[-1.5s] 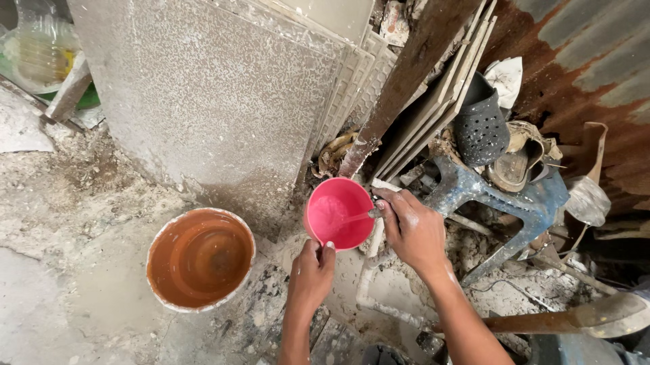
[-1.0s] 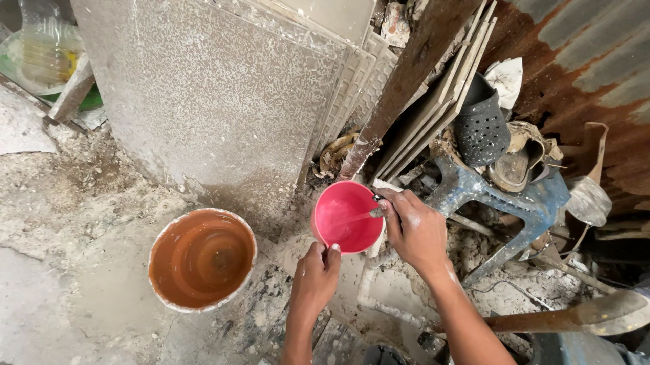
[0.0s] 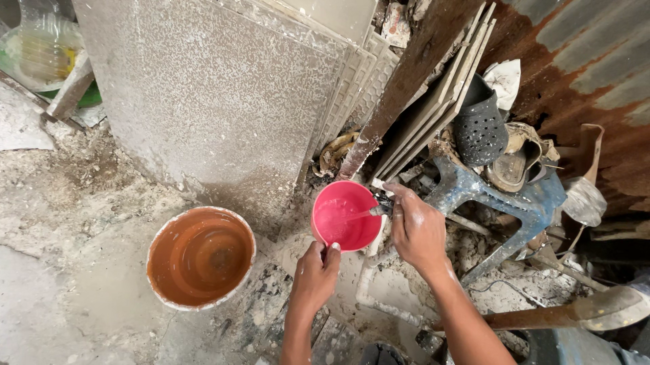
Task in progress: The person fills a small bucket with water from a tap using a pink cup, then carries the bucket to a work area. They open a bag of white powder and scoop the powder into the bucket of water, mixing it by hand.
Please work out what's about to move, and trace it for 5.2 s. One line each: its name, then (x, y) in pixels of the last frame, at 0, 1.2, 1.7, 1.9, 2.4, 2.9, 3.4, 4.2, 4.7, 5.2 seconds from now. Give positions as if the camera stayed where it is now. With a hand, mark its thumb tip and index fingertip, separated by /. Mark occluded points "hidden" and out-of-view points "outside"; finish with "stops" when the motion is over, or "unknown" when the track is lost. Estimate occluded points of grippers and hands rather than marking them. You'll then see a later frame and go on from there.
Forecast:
pink plastic cup with handle: (347, 216) (340, 222) (346, 222) (345, 222) (347, 225) (343, 227) (342, 221) (337, 213) (327, 215) (326, 220)
black tap handle: (385, 199) (376, 206) (380, 206) (380, 206) (382, 209) (380, 211) (381, 207) (375, 201) (366, 202) (366, 206)
left hand: (335, 247)/(333, 258) (330, 255)/(327, 271) (336, 256)/(334, 271) (336, 256)/(333, 272) (336, 258)/(338, 270) (332, 261)/(333, 275) (331, 256)/(334, 271) (329, 245)/(328, 261) (320, 248)/(319, 265) (313, 249)/(317, 266)
right hand: (398, 201)/(389, 187) (390, 216)/(375, 196) (393, 214)/(379, 198) (392, 216)/(378, 199) (396, 220)/(380, 200) (394, 221)/(380, 202) (396, 218)/(381, 199) (388, 211)/(375, 192) (379, 212)/(368, 193) (378, 216)/(366, 197)

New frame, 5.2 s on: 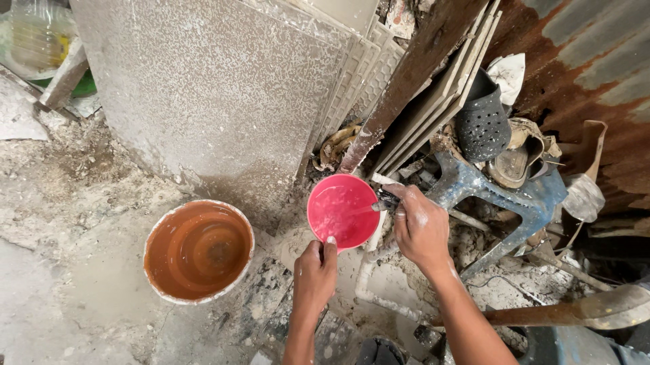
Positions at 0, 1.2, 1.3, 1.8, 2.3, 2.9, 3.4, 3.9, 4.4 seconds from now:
pink plastic cup with handle: (343, 212) (355, 216) (356, 217) (356, 217) (353, 218) (351, 222) (347, 221) stops
black tap handle: (388, 197) (399, 198) (400, 200) (401, 199) (398, 200) (397, 205) (393, 206) stops
left hand: (331, 241)/(335, 258) (345, 245)/(348, 263) (345, 246)/(348, 263) (345, 247)/(347, 264) (342, 249)/(345, 265) (340, 253)/(341, 268) (337, 254)/(339, 270) (337, 249)/(337, 265) (334, 250)/(335, 266)
right hand: (401, 207)/(388, 187) (413, 208)/(400, 188) (413, 209)/(400, 189) (413, 209)/(400, 190) (413, 209)/(398, 190) (411, 216)/(397, 195) (407, 217)/(393, 197) stops

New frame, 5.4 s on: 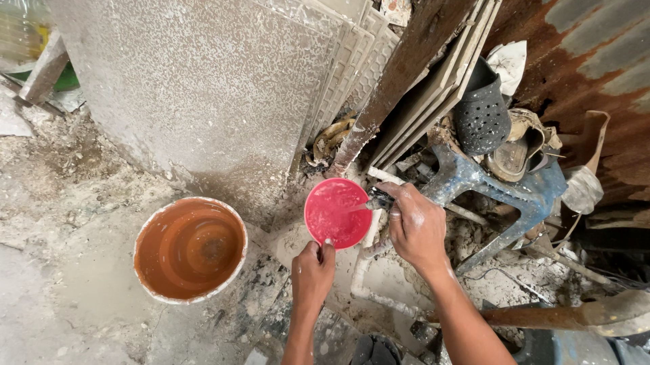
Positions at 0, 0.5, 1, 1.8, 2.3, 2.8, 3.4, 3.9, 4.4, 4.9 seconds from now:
pink plastic cup with handle: (338, 213) (339, 213) (340, 214) (336, 219) (336, 218) (327, 216) (187, 237) (37, 325) outside (29, 305)
black tap handle: (382, 196) (382, 196) (382, 197) (378, 205) (380, 213) (389, 222) stops
left hand: (328, 244)/(328, 260) (328, 244)/(328, 260) (330, 244)/(329, 261) (326, 250)/(327, 264) (326, 250)/(327, 263) (317, 249)/(317, 264) (179, 275)/(183, 289) (52, 364)/outside outside (68, 325)/(70, 334)
right hand: (398, 203)/(383, 185) (397, 205)/(383, 186) (402, 204)/(382, 187) (395, 209)/(373, 197) (398, 214)/(372, 211) (402, 226)/(388, 232) (253, 262)/(244, 277) (190, 290)/(192, 277) (184, 285)/(187, 273) (192, 281)/(187, 272)

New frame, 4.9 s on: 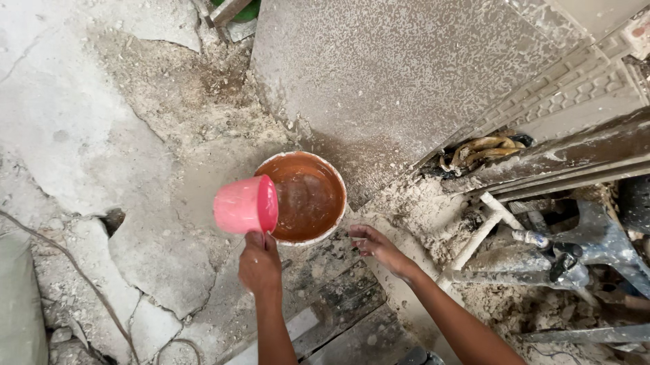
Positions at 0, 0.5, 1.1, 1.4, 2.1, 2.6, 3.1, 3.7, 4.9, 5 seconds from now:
pink plastic cup with handle: (246, 206) (284, 191) (444, 227) (505, 263) (514, 268) (514, 268) (513, 268) (521, 273) (339, 193) (315, 194)
black tap handle: (562, 265) (562, 265) (556, 263) (553, 263) (566, 259) (569, 254) (568, 256) (580, 263) (605, 266) (605, 266)
left hand: (267, 234)/(263, 241) (296, 233)/(291, 227) (428, 272)/(423, 273) (501, 310)/(483, 300) (514, 322)/(494, 316) (512, 324)/(491, 315) (510, 322)/(498, 311) (525, 324)/(509, 316) (352, 237)/(344, 238) (333, 235)/(324, 235)
right hand: (358, 241)/(349, 230) (408, 259)/(390, 244) (578, 306)/(579, 281) (563, 275)/(581, 259) (599, 278)/(610, 259) (620, 279)/(617, 263) (649, 298)/(630, 274) outside (491, 268)/(479, 272) (438, 238)/(425, 241)

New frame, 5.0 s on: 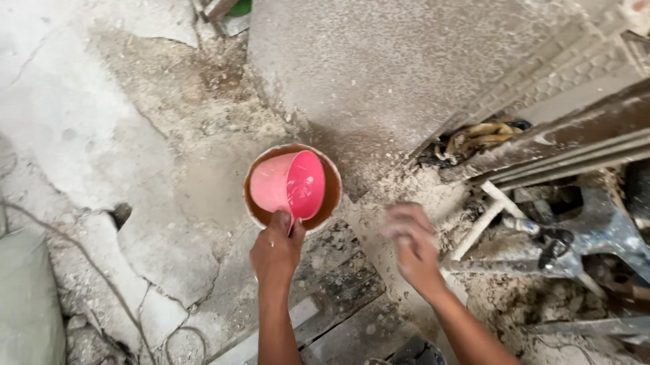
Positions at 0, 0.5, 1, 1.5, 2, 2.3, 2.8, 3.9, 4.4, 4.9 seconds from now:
pink plastic cup with handle: (287, 185) (266, 179) outside outside outside outside outside hidden hidden hidden
small orange bucket: (292, 190) (292, 190) (292, 190) (292, 190) (292, 190) (320, 187) (377, 253) outside outside outside
left hand: (298, 223)/(291, 224) (283, 230)/(276, 212) (465, 89)/(523, 57) outside (271, 171)/(246, 157) (259, 177)/(253, 183) outside unknown
right hand: (395, 225)/(382, 227) (377, 229)/(371, 218) (556, 333)/(519, 296) (582, 302)/(539, 274) (350, 171)/(350, 167) (322, 157)/(338, 165) (551, 142)/(543, 179) unknown

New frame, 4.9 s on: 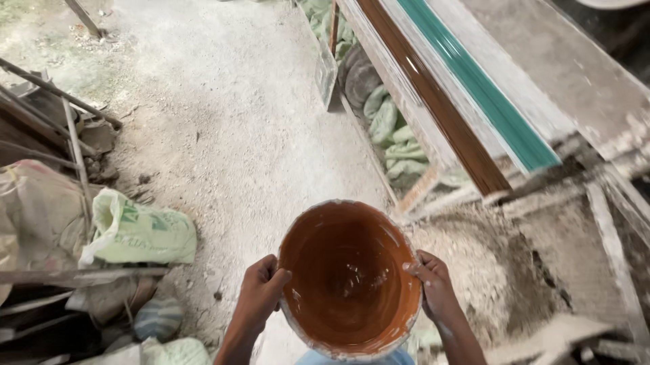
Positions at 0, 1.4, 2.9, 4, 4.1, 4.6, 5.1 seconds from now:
small orange bucket: (349, 280) (273, 12) outside outside outside outside outside
left hand: (286, 269)/(280, 277) outside outside outside outside outside outside
right hand: (408, 263)/(411, 268) outside outside outside outside outside outside

